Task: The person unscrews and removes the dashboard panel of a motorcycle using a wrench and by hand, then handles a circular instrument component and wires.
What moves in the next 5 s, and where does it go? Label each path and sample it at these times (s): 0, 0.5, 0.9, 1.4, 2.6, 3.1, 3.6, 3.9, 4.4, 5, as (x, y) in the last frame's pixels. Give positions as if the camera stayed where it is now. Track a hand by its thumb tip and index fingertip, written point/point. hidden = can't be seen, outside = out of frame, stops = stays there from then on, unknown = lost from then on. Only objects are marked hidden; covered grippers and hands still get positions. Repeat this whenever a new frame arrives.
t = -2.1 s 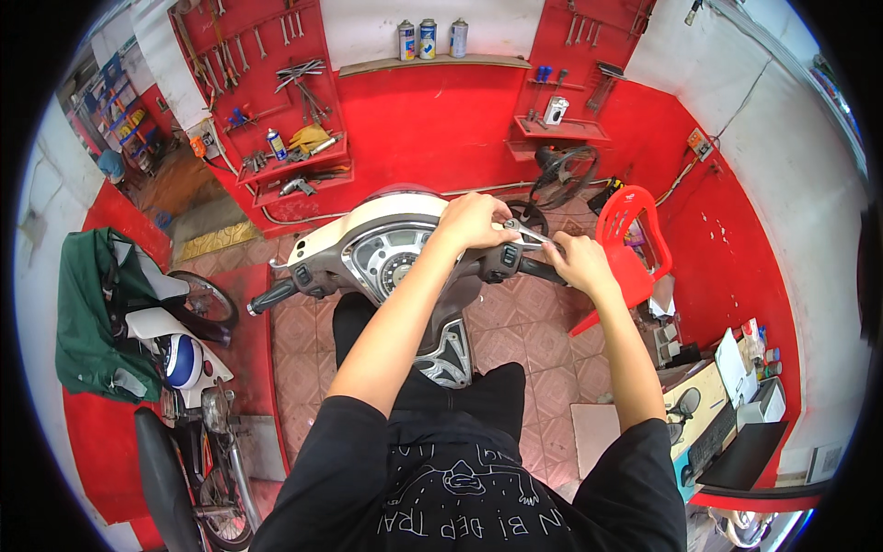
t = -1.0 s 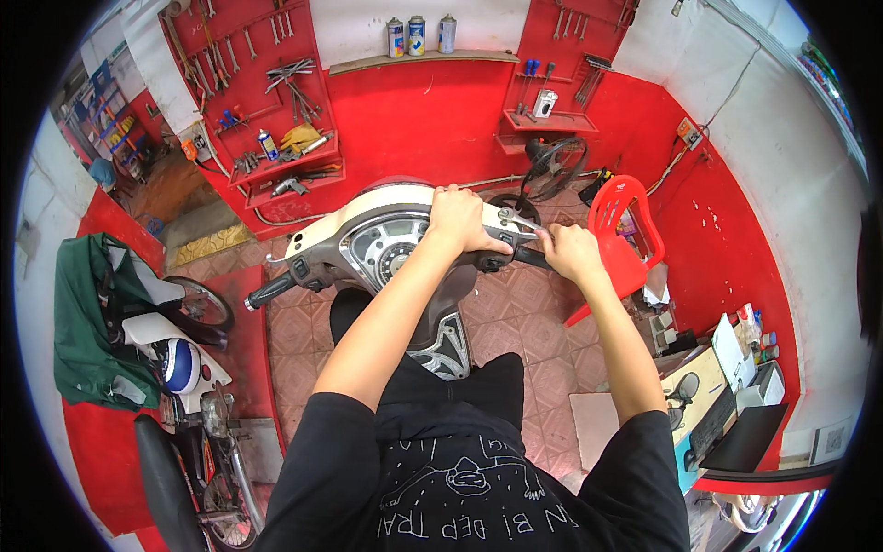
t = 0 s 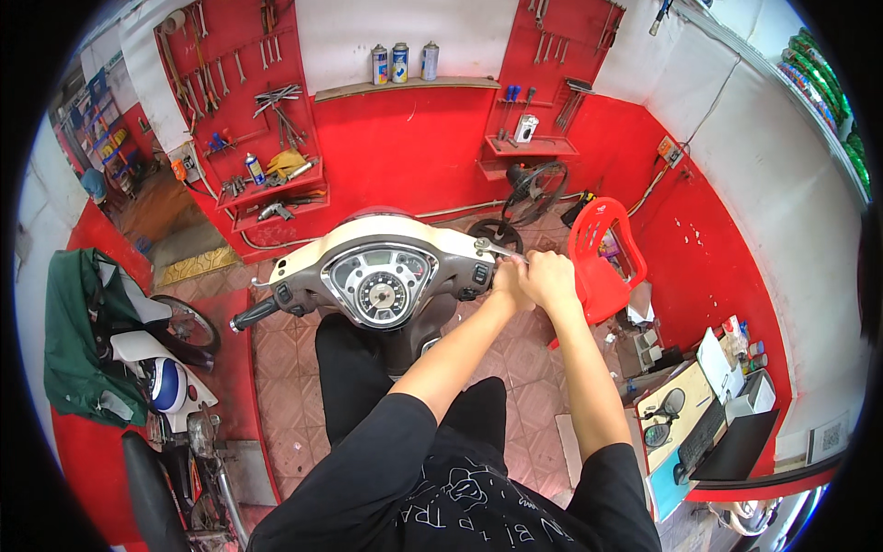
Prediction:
silver combination wrench: (512, 255) (511, 254) (510, 255) (508, 258) (551, 292) (605, 412) (616, 407) (605, 398) (594, 382) (536, 328)
small metal bolt: hidden hidden hidden hidden hidden hidden hidden hidden (657, 376) (581, 365)
left hand: (527, 294)/(525, 275) (525, 293)/(524, 271) (527, 291)/(522, 274) (530, 288)/(521, 279) (530, 318)/(544, 295) (607, 409)/(602, 408) (622, 405)/(619, 404) (612, 396)/(608, 396) (599, 377)/(596, 378) (534, 327)/(531, 333)
right hand: (515, 259)/(534, 268) (515, 259)/(533, 266) (514, 262)/(526, 271) (513, 264)/(522, 270) (554, 307)/(538, 327) (607, 421)/(586, 413) (641, 407)/(647, 411) (639, 414)/(648, 411) (645, 386)/(652, 383) (552, 367)/(546, 330)

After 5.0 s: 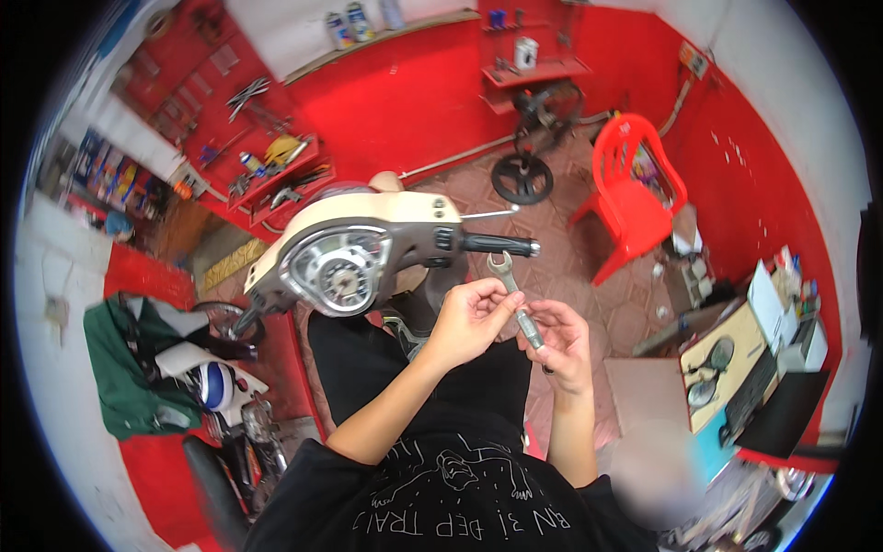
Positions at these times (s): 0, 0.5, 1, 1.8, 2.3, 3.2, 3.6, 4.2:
silver combination wrench: (517, 301) (365, 315) (345, 319) (299, 264) (307, 259) (297, 251) (299, 249) (301, 242)
small metal bolt: (596, 332) (342, 318) (254, 253) (268, 257) (266, 260) (274, 249) stops
left hand: (517, 299)/(517, 305) (347, 333)/(347, 312) (257, 261)/(255, 251) (267, 263)/(267, 252) (264, 264)/(266, 252) (271, 256)/(270, 243) stops
right hand: (534, 354)/(530, 303) (377, 355)/(362, 320) (354, 338)/(343, 305) (316, 274)/(304, 257) (319, 273)/(312, 256) (304, 259)/(297, 245) (308, 255)/(302, 244) (310, 250)/(305, 237)

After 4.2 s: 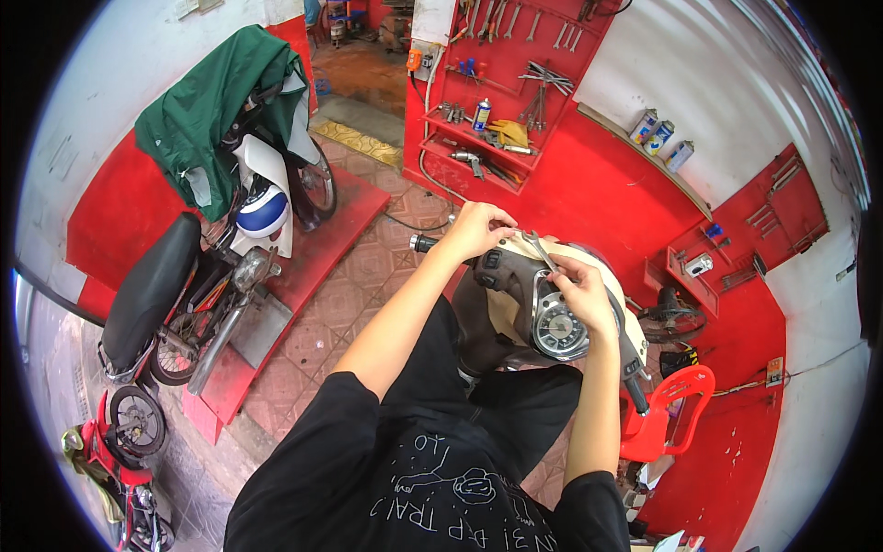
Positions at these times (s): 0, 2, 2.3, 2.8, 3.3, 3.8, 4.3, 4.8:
silver combination wrench: (548, 259) (523, 251) (514, 251) (523, 254) (480, 259) (537, 266) (524, 255) (503, 259)
left hand: (512, 233)/(513, 223) (508, 238)/(509, 218) (505, 243)/(509, 218) (500, 239)/(512, 220) (509, 230)/(509, 224) (509, 238)/(509, 219) (506, 251)/(506, 218) (486, 235)/(509, 217)
right hand: (552, 276)/(550, 259) (533, 275)/(531, 251) (520, 277)/(522, 253) (525, 271)/(525, 249) (465, 271)/(489, 247) (550, 282)/(541, 261) (531, 267)/(524, 246) (493, 275)/(506, 252)

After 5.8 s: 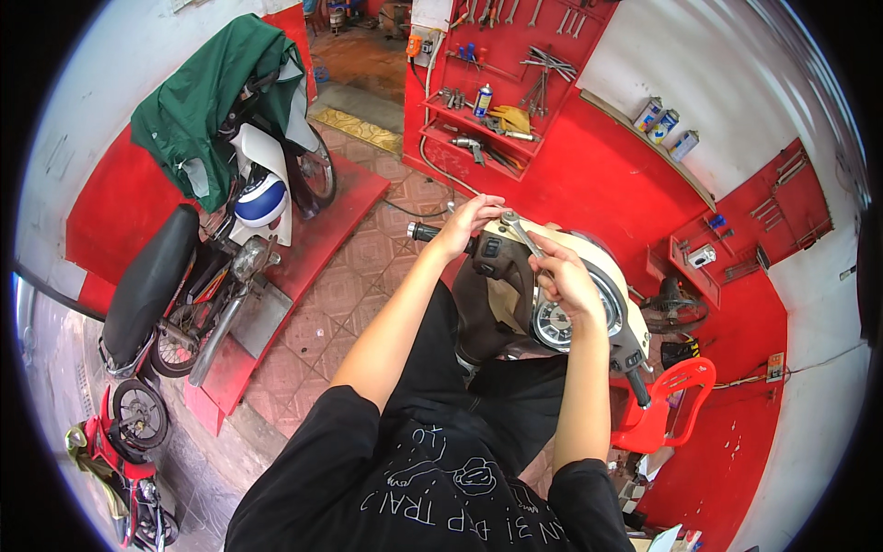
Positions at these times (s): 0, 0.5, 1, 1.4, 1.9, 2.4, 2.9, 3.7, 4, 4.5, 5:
silver combination wrench: (530, 243) (538, 234) (537, 228) (523, 235) (533, 214) (506, 214) (537, 212) (533, 222) (535, 220) (509, 237) (518, 227)
left hand: (481, 193)/(504, 200) (486, 197)/(507, 204) (503, 234)/(509, 205) (509, 229)/(511, 207) (513, 226)/(511, 207) (512, 228)/(511, 209) (514, 224)/(504, 207) (511, 227)/(506, 206) (513, 226)/(507, 207) (497, 228)/(504, 208) (513, 225)/(508, 208)
right hand: (540, 259)/(531, 233) (560, 251)/(538, 229) (555, 237)/(541, 221) (538, 267)/(534, 234) (552, 219)/(550, 218) (521, 215)/(526, 212) (552, 209)/(550, 223) (550, 227)/(538, 214) (551, 225)/(539, 213) (504, 282)/(518, 239) (521, 263)/(528, 226)

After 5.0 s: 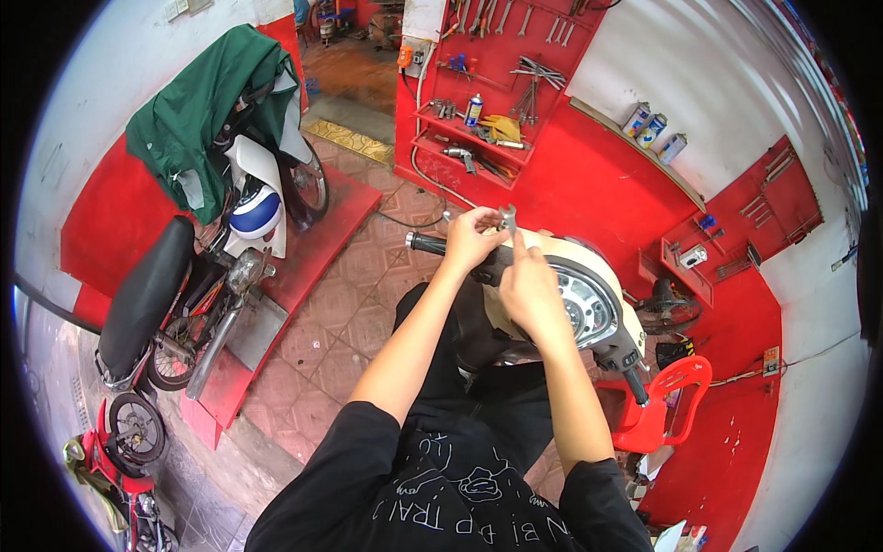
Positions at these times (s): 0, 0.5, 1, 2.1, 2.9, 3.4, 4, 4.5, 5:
silver combination wrench: (515, 235) (544, 229) (535, 228) (535, 233) (537, 255) (534, 273) (539, 277) stops
right hand: (518, 269)/(524, 233) (570, 238)/(559, 226) (561, 235)/(549, 226) (556, 245)/(548, 233) (534, 285)/(540, 257) (532, 304)/(539, 274) (538, 311)/(544, 281) stops

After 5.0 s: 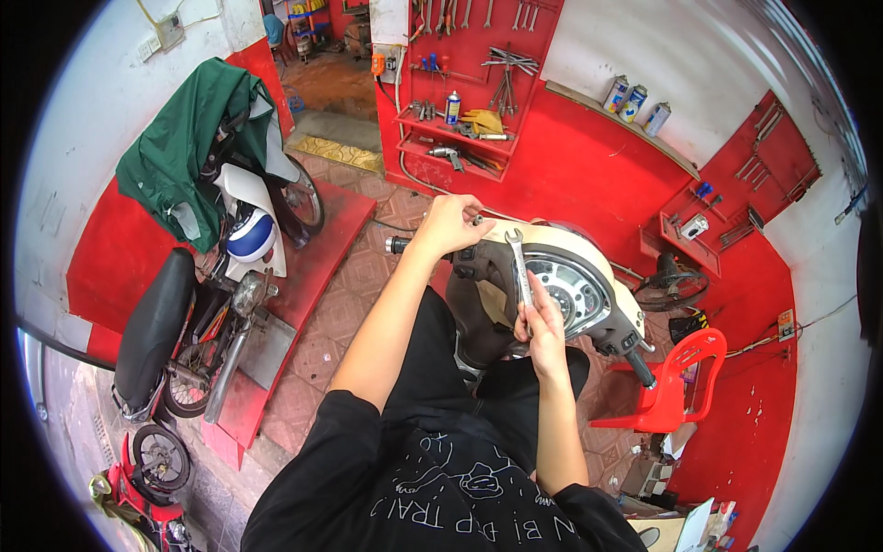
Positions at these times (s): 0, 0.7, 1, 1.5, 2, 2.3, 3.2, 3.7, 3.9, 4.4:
silver combination wrench: (521, 270) (516, 273) (518, 274) (516, 267) (512, 263) (515, 233) (516, 220) (500, 247) (525, 234) (507, 240)
left hand: (483, 220)/(481, 211) (486, 220)/(483, 211) (482, 222)/(477, 213) (485, 221)/(483, 211) (477, 222)/(476, 214) (469, 216)/(476, 206) (475, 234)/(477, 214) (469, 240)/(476, 216) stops
right hand: (524, 307)/(528, 274) (524, 307)/(524, 274) (526, 302)/(525, 276) (524, 294)/(523, 270) (521, 288)/(517, 266) (537, 253)/(524, 235) (541, 222)/(527, 216) (512, 265)/(507, 246) (535, 254)/(525, 237) (520, 257)/(509, 238)

